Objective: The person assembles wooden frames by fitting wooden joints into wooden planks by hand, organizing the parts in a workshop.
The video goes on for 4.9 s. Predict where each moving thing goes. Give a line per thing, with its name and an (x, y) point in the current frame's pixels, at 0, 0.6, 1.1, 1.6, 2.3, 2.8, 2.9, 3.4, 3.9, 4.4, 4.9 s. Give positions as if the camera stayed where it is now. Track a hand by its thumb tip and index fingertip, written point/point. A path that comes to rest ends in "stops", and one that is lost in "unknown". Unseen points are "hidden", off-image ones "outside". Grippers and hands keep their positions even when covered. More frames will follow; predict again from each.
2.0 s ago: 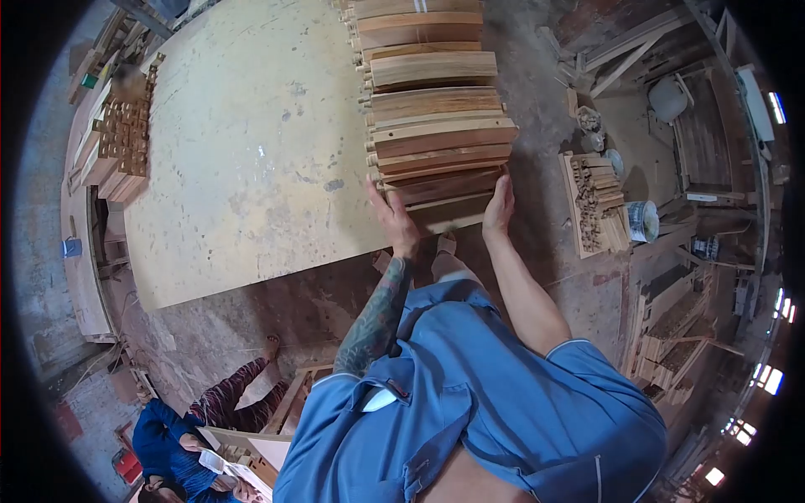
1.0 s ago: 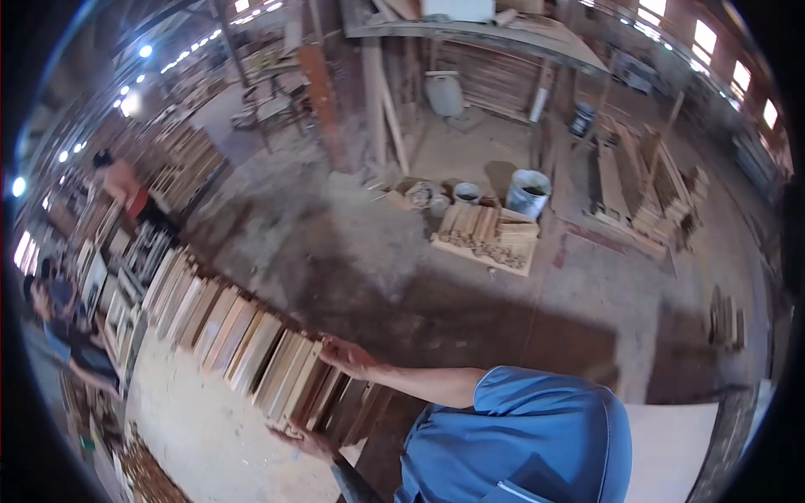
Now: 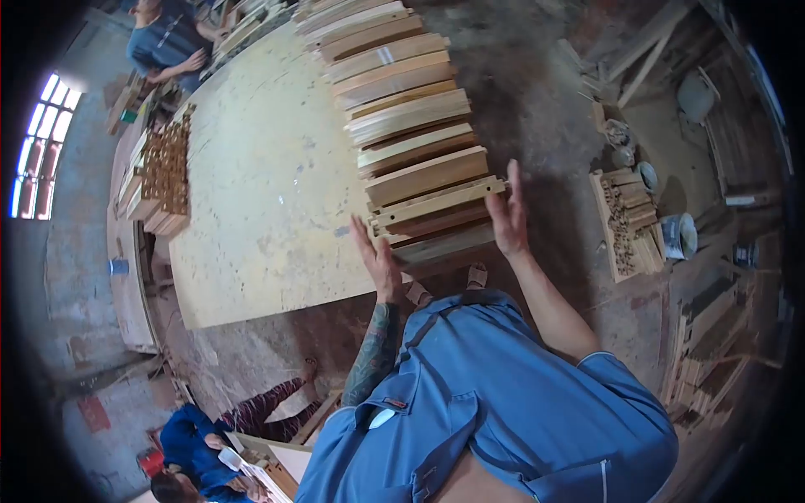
pale wooden slat with two holes: (438, 201) (415, 150) (405, 118) (409, 116) hidden hidden hidden hidden hidden hidden hidden
tan wooden slats with chalk marks: (386, 57) (386, 57) (386, 57) (386, 57) (386, 66) (394, 93) (394, 93) (394, 93) (394, 93) hidden hidden
wide bunch of wooden slats: hidden hidden hidden hidden (357, 21) (357, 21) (357, 21) (357, 21) (350, 6) (354, 18) (367, 13)
left hand: (381, 233)/(351, 219) (361, 168)/(334, 164) (358, 136)/(341, 142) (356, 150)/(334, 152) (334, 81)/(328, 77) (355, 107)/(347, 111) (351, 115)/(339, 115) (389, 77)/(360, 77) (357, 10)/(318, 34) outside/(349, 38) outside/(368, 35)
right hand: (486, 198)/(516, 165) (460, 142)/(478, 117) (437, 123)/(465, 83) (462, 104)/(483, 80) (425, 53)/(435, 42) (455, 95)/(459, 77) (464, 112)/(467, 83) (547, 72)/(536, 57) outside outside outside

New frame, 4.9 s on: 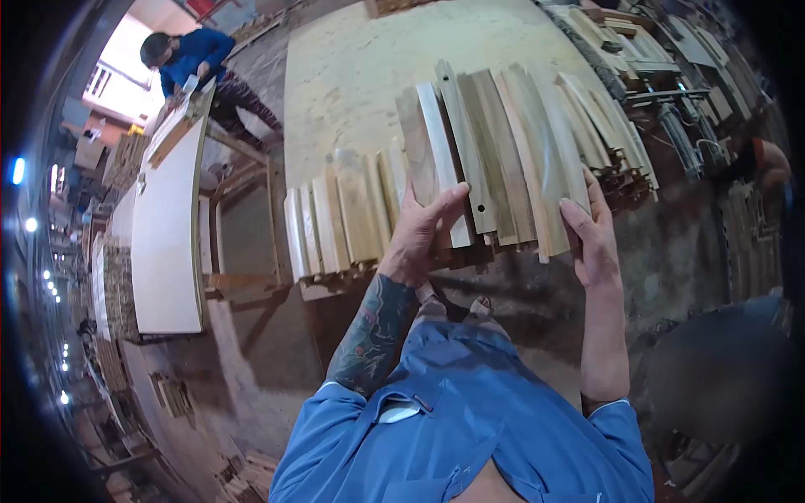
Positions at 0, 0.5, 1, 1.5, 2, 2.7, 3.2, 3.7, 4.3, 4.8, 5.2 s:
wide bunch of wooden slats: (493, 157) (362, 203) (340, 217) (350, 226) stops
left hand: (460, 187)/(430, 161) (310, 224)/(296, 203) (281, 227)/(283, 219) (279, 225)/(290, 219) (273, 200)/(292, 202) (315, 130)/(350, 134) (313, 148)/(349, 134) (371, 93)/(415, 92) (481, 56)/(516, 83) (530, 48)/(550, 67) (507, 59)/(536, 82)
right hand: (565, 198)/(568, 164) (382, 228)/(421, 191) (281, 235)/(287, 196) (266, 261)/(276, 234) (288, 273)/(314, 282) (357, 322)/(393, 311) (327, 278)/(371, 282) (416, 277)/(458, 278) (557, 215)/(580, 220) (596, 172)/(610, 179) (604, 239)/(609, 224)

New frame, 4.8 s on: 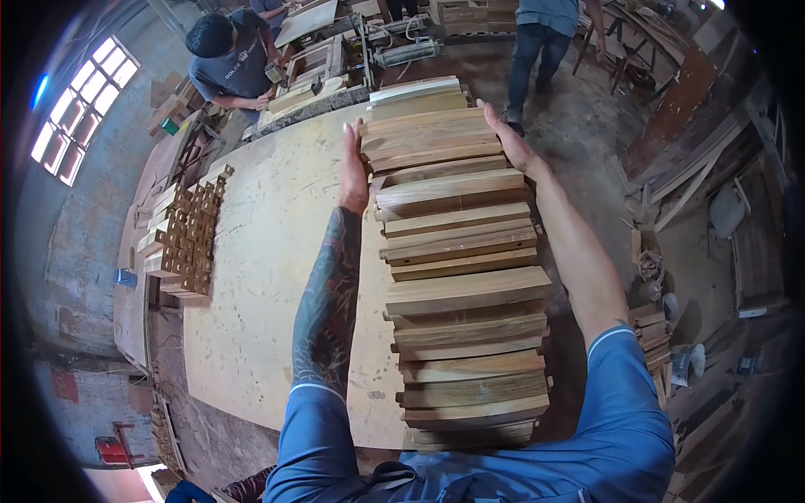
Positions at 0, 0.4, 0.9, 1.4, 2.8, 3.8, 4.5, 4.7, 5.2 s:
left hand: (349, 127)/(361, 125) (347, 157)/(369, 145) (301, 324)/(295, 310) (363, 441)/(347, 427) (306, 88)/(303, 103) (493, 119)/(488, 122) (487, 140)/(470, 147) (496, 136)/(477, 154) (471, 138)/(480, 166)
right hand: (490, 107)/(480, 105) (531, 121)/(508, 119) (599, 249)/(591, 240) (544, 432)/(539, 437) (589, 187)/(578, 186) (323, 130)/(331, 154) (373, 139)/(388, 158) (357, 152)/(360, 178) (370, 145)/(384, 171)

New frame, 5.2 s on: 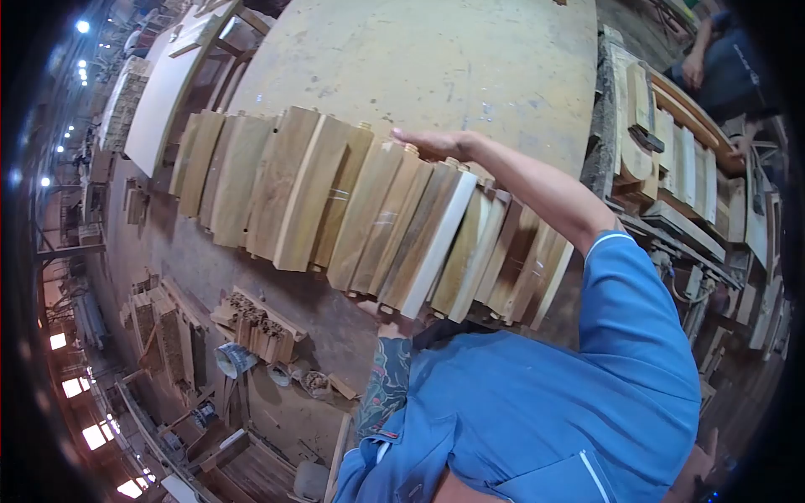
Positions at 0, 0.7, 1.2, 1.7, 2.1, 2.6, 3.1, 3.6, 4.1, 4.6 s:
small bunch of whitish wooden slats: (552, 284) (554, 285) (537, 303) (543, 292) (561, 295) (536, 249) (389, 215) stops
olive-brown tenoned wooden slats: hidden (521, 258) (521, 258) (521, 258) (521, 258) (521, 258) (521, 258) (528, 266) (521, 311) (495, 356)
short tenoned wooden slats: hidden hidden hidden hidden (550, 285) (550, 285) (550, 285) (545, 277) (543, 288) (529, 279)
left hand: (393, 277)/(363, 264) (414, 315)/(418, 307) (450, 342)/(449, 326) (573, 322)/(587, 298) (547, 289)/(562, 262) (542, 291)/(533, 265) (541, 292)/(532, 259) (536, 317)/(533, 270) (533, 338)/(510, 294) (510, 403)/(470, 336)
right hand: (397, 137)/(402, 153) (569, 248)/(577, 240) (548, 282)/(568, 268) (575, 278)/(567, 266) (592, 276)/(581, 265) (590, 230)/(579, 205) (570, 249)/(572, 230) (544, 284)/(543, 278) (552, 286)/(546, 288) (528, 275)/(540, 278)

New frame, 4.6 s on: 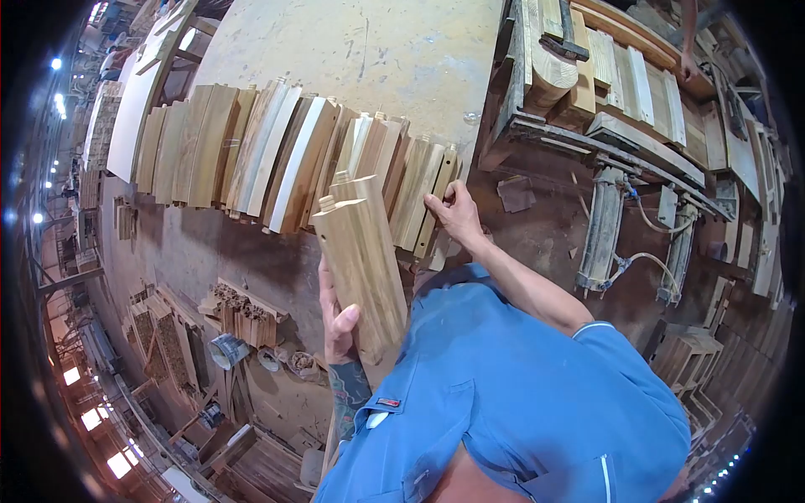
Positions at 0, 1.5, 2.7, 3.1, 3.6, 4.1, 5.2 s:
olive-brown tenoned wooden slats: (362, 267) (430, 194) (401, 195) (401, 195) hidden hidden hidden
short tenoned wooden slats: (434, 201) (466, 204) (432, 197) (432, 197) hidden hidden hidden
left hand: (358, 310)/(334, 245) (407, 210)/(398, 195) (406, 248)/(361, 244) (389, 277)/(361, 277) (387, 382)/(391, 387) (340, 353)/(345, 352) (165, 231)/(171, 233)
right hand: (429, 197)/(448, 200) (460, 202)/(454, 199) (433, 197)/(459, 175) (470, 212)/(483, 192) (322, 305)/(324, 288) (321, 252)/(327, 246) (139, 208)/(142, 200)

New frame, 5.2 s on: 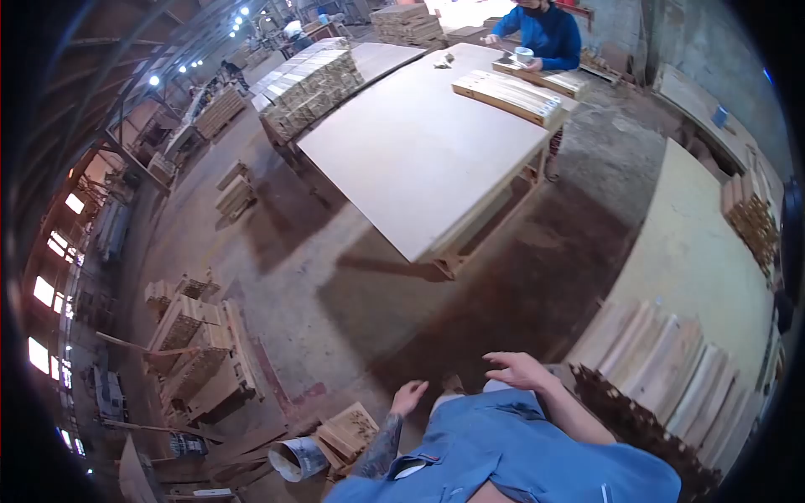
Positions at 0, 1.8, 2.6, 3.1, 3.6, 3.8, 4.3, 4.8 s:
long mortised wooden plank: hidden (554, 130) (681, 232) (698, 258) (699, 273) stops
long mortised wooden plank: hidden (561, 123) (682, 216) (700, 236) (696, 233) (692, 231) (691, 227) hidden

